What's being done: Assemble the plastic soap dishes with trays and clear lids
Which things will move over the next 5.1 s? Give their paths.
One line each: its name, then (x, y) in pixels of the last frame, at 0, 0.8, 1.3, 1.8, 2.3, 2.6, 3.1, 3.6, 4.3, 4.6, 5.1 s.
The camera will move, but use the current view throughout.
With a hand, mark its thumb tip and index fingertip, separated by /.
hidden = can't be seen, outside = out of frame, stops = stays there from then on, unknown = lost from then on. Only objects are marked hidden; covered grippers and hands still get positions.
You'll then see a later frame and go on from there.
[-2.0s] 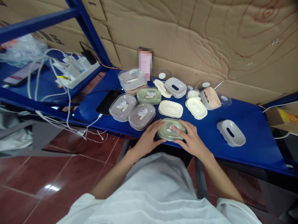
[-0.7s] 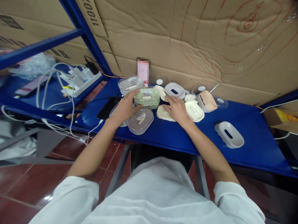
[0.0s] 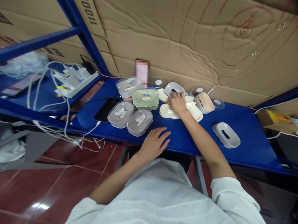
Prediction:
gray slotted soap dish body: (175, 90) (171, 132) (170, 123) (172, 127) (170, 129) (169, 130) (171, 133) (171, 134) (165, 131) (115, 109) (119, 109)
cream oval tray: (169, 111) (169, 111) (167, 132) hidden hidden hidden hidden hidden hidden hidden hidden
clear lid with round sticker: (158, 83) (158, 83) (158, 83) (158, 83) (158, 83) (158, 82) (178, 122) (171, 131) (165, 128) (114, 105) (117, 106)
left hand: (168, 139)/(170, 133) (165, 141)/(169, 137) (165, 135)/(168, 130) (172, 140)/(175, 135) (165, 138)/(169, 135) (165, 140)/(167, 137) (167, 142)/(164, 121) (168, 143)/(167, 123) (158, 142)/(153, 124) (122, 119)/(101, 107) (125, 120)/(104, 106)
right hand: (168, 100)/(168, 99) (171, 100)/(168, 98) (183, 123)/(179, 113) (180, 136)/(175, 125) (179, 96)/(175, 89) (164, 84)/(161, 76) (185, 123)/(179, 114) (174, 145)/(169, 132) (183, 141)/(189, 124) (184, 132)/(187, 120) (186, 129)/(189, 117)

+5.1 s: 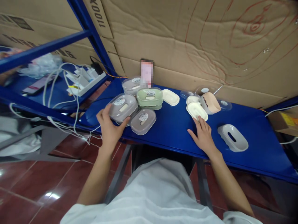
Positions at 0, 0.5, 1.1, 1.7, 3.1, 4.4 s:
cream oval tray: (197, 111) (195, 113) (177, 127) (175, 134) hidden hidden
pink slotted soap dish body: (211, 102) (211, 102) (211, 101) (179, 123) (174, 131) (145, 122)
clear lid with round sticker: (189, 94) (189, 94) (189, 94) (189, 94) (175, 127) (145, 119)
left hand: (129, 119)/(110, 104) (127, 125)/(109, 113) (170, 136)/(173, 130) (168, 136)/(172, 124) (171, 140)/(168, 124) (148, 134)/(136, 124)
right hand: (189, 130)/(193, 117) (190, 127)/(191, 117) (199, 109)/(200, 102) (185, 134)/(181, 126) (183, 140)/(178, 130) (182, 143)/(179, 132)

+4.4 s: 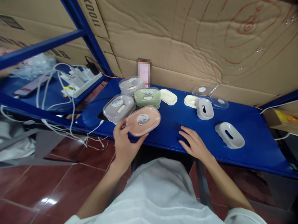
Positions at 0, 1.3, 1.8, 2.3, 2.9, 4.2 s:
clear lid with round sticker: (143, 119) (139, 114) stops
cream oval tray: (168, 97) (171, 112) (173, 129) hidden hidden hidden
gray slotted soap dish body: (204, 108) (206, 106) (173, 119) (174, 120) (174, 121) (173, 107)
clear lid with round sticker: (202, 90) (202, 90) (202, 90) (202, 90) (189, 109) (173, 104)
cream oval tray: (191, 101) (191, 101) (191, 101) (191, 101) (187, 113) (193, 108)
left hand: (147, 134)/(135, 125) (166, 129)/(173, 121) (167, 129)/(174, 124) (168, 129)/(172, 125) (167, 129)/(172, 124) (168, 130)/(171, 119)
right hand: (181, 142)/(178, 131) (199, 112)/(202, 107) (178, 132)/(171, 126) (203, 99)/(204, 89) (187, 111)/(189, 106) (173, 114)/(170, 102)

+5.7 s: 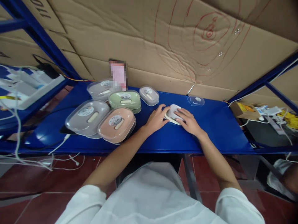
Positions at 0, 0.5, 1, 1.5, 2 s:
clear lid with round sticker: (197, 100) (197, 100) (180, 107) (170, 111) (171, 112)
left hand: (168, 119)/(170, 109) (165, 117)/(166, 110) (166, 117)/(167, 105) stops
right hand: (177, 120)/(174, 113) (189, 105)/(193, 99) (182, 110)/(181, 101) (172, 120)/(169, 108) (171, 121)/(167, 112)

